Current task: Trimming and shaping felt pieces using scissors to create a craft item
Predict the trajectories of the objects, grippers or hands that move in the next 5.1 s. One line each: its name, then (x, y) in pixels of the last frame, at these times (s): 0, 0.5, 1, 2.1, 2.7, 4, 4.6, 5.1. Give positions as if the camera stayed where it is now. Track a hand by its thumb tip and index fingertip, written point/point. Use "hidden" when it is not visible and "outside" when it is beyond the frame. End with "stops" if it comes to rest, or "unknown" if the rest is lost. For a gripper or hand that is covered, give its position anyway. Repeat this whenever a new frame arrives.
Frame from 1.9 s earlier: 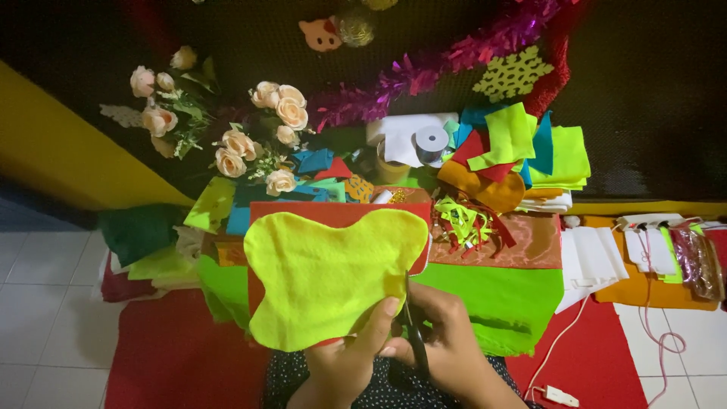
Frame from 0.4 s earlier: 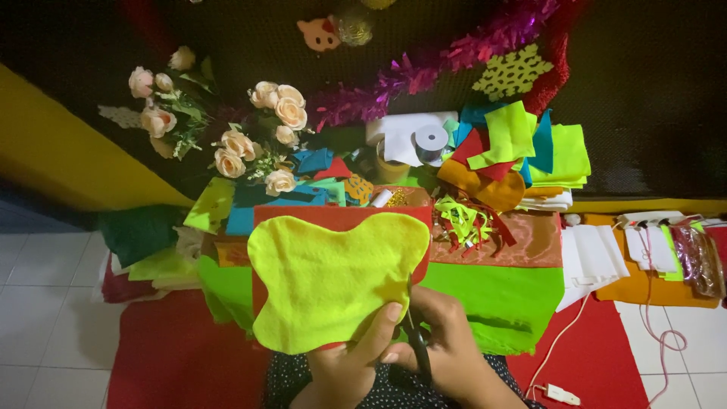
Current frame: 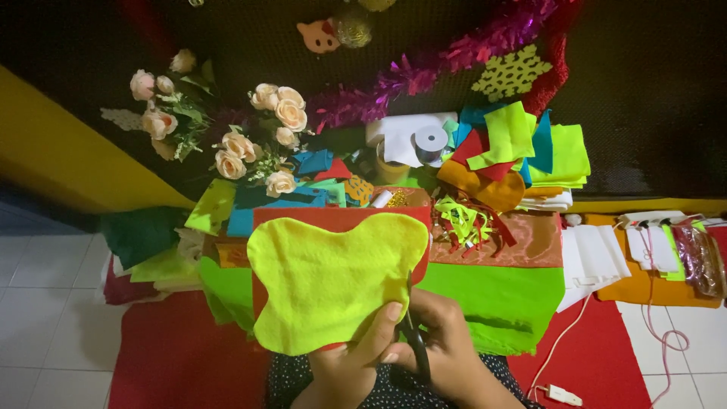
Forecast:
lime green felt shape layered on red felt: (335, 279) (334, 280) (334, 290) (332, 317) (335, 320) (345, 322) stops
black-handled scissors: (413, 327) (412, 327) (423, 330) (411, 338) (412, 341) (414, 354) stops
left hand: (391, 313)/(381, 302) (390, 314)/(382, 308) outside/(291, 392) (351, 301)/(347, 295) (356, 303)/(354, 300) (360, 303)/(373, 297) stops
right hand: (378, 355)/(388, 326) (377, 356)/(384, 330) (397, 358)/(398, 341) (382, 367)/(407, 346) (385, 372)/(402, 346) (376, 376)/(385, 353) (373, 368)/(373, 346) (369, 366)/(369, 337)

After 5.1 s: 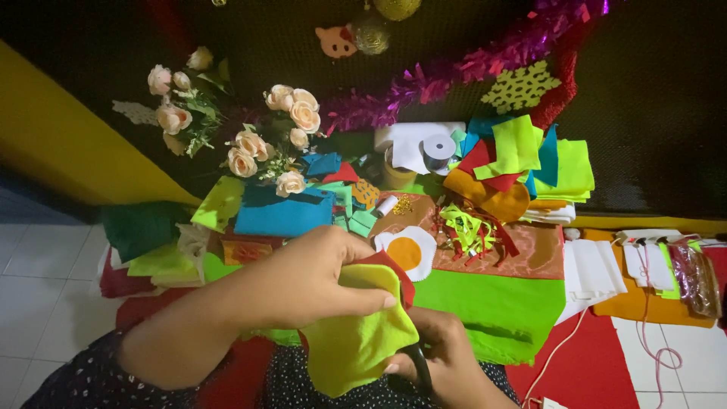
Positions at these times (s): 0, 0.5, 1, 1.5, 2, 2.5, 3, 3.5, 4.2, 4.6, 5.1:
lime green felt shape layered on red felt: (357, 327) (357, 326) (357, 332) (357, 333) (354, 333) (350, 339) (347, 341) (345, 339) (341, 344) (338, 349) (330, 359)
left hand: (374, 304)/(386, 304) (379, 296)/(384, 302) (381, 301)/(389, 306) (383, 304)/(393, 305) (376, 308)/(371, 320) (372, 317)/(351, 326) (377, 320)/(367, 327) (378, 310)/(349, 323) (377, 317)/(329, 315) (376, 324)/(334, 328) (369, 336)/(340, 343)
right hand: (379, 368)/(377, 340) (380, 365)/(382, 342) (380, 368)/(386, 347) (380, 368)/(386, 348) (383, 372)/(386, 338) (382, 377)/(396, 347) (381, 374)/(392, 348) (382, 373)/(396, 350) (383, 379)/(404, 355) (388, 385)/(399, 352) (392, 394)/(412, 351)

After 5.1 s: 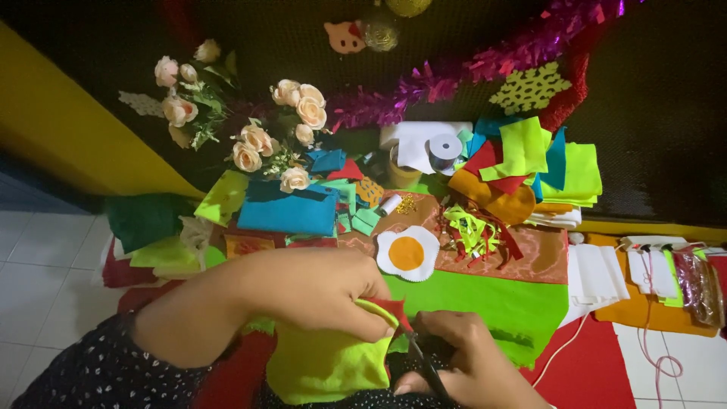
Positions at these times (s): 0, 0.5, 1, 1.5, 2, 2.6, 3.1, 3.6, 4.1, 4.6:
lime green felt shape layered on red felt: (333, 352) (339, 351) (339, 351) (326, 357) (318, 360) (308, 364) (306, 364) (304, 366) (305, 364) (314, 359)
black-handled scissors: (421, 359) (421, 355) (422, 354) (425, 356) (429, 353) (432, 351) (432, 350) (432, 351) (433, 346) (433, 336)
left hand: (372, 331)/(343, 337) (383, 325)/(340, 334) (383, 323)/(333, 326) (379, 334)/(331, 333) (381, 340)/(336, 339) (375, 346)/(338, 338) (373, 347)/(338, 337) (376, 348)/(342, 335) (375, 345)/(337, 326) (377, 336)/(343, 329)
right hand: (393, 390)/(414, 350) (393, 386)/(428, 360) (393, 386)/(428, 362) (398, 390)/(417, 354) (404, 393)/(427, 355) (408, 395)/(439, 359) (411, 396)/(443, 361) (411, 395)/(445, 360) (413, 381)/(438, 354) (416, 365)/(437, 342)

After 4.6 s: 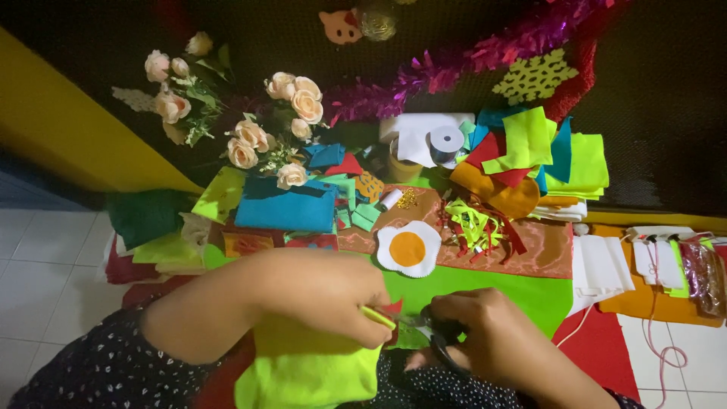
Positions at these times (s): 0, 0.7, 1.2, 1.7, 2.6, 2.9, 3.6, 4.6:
lime green felt shape layered on red felt: (311, 358) (371, 254) (375, 278) (365, 283) (355, 309) (368, 321) (376, 332) (381, 331)
black-handled scissors: (433, 332) (467, 232) (440, 256) (447, 258) (487, 257) (425, 303) (431, 318) (452, 308)
left hand: (375, 334)/(341, 326) (380, 223)/(380, 229) (372, 247)/(377, 248) (350, 249)/(361, 249) (324, 279)/(335, 276) (343, 293)/(355, 286) (353, 308)/(366, 311) (362, 336)/(366, 304)
right hand: (415, 360)/(436, 337) (445, 231)/(461, 234) (416, 272)/(418, 251) (421, 270)/(429, 264) (467, 258)/(470, 241) (406, 317)/(407, 291) (411, 326)/(412, 302) (423, 316)/(428, 285)

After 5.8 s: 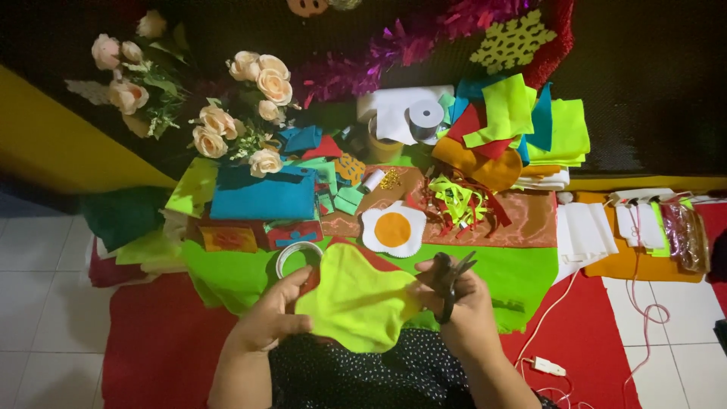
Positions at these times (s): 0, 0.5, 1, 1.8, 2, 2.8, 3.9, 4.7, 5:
lime green felt shape layered on red felt: (357, 298) (344, 265) (353, 287) (349, 284) (355, 266) (335, 239) (325, 229) (328, 236) (328, 236)
black-handled scissors: (449, 282) (433, 285) (428, 292) (424, 288) (432, 278) (438, 279) (402, 309) stops
left hand: (309, 325)/(327, 272) (337, 298)/(332, 256) (322, 294)/(338, 286) (321, 284)/(331, 261) (312, 315)/(322, 251) (344, 278)/(340, 240) (381, 277)/(372, 263) (386, 281)/(376, 270) (388, 280)/(377, 265)
right hand: (415, 292)/(421, 268) (402, 294)/(408, 268) (398, 300)/(404, 266) (396, 306)/(400, 262) (400, 291)/(405, 262) (398, 293)/(411, 238) (381, 328)/(377, 309) (378, 326)/(380, 323) (376, 323)/(378, 319)

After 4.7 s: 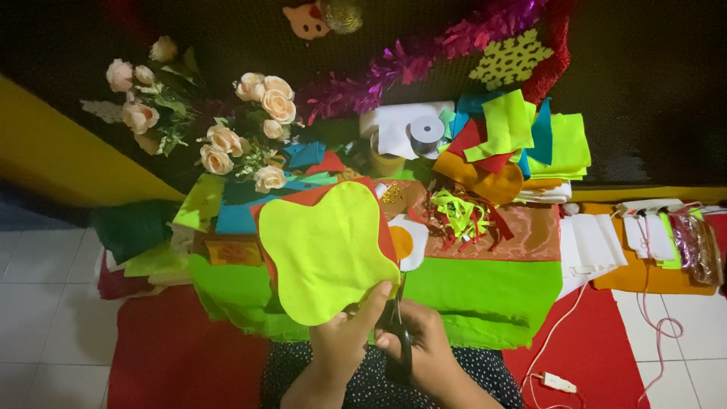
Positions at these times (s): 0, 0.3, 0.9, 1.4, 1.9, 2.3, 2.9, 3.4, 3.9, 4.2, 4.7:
lime green felt shape layered on red felt: (327, 250) (327, 251) (325, 251) (325, 248) (325, 243) (346, 253) (337, 253) (339, 260) stops
black-handled scissors: (399, 326) (397, 324) (395, 323) (394, 321) (450, 286) (448, 290) (399, 332) stops
left hand: (384, 294)/(374, 283) (386, 293)/(375, 279) (383, 293)/(373, 280) (379, 289)/(370, 271) (369, 290)/(361, 268) (382, 302)/(377, 273) (374, 297)/(371, 279) (380, 300)/(374, 294) (382, 300)/(375, 297) (382, 301)/(374, 295) (377, 306)/(371, 288)
right hand: (376, 339)/(380, 336) (374, 337)/(377, 332) (372, 335)/(376, 336) (370, 330)/(380, 332) (413, 294)/(414, 266) (401, 297)/(406, 274) (378, 351)/(376, 336) (375, 353)/(373, 341) (375, 352)/(375, 342) (374, 352)/(376, 347) (374, 356)/(383, 355)

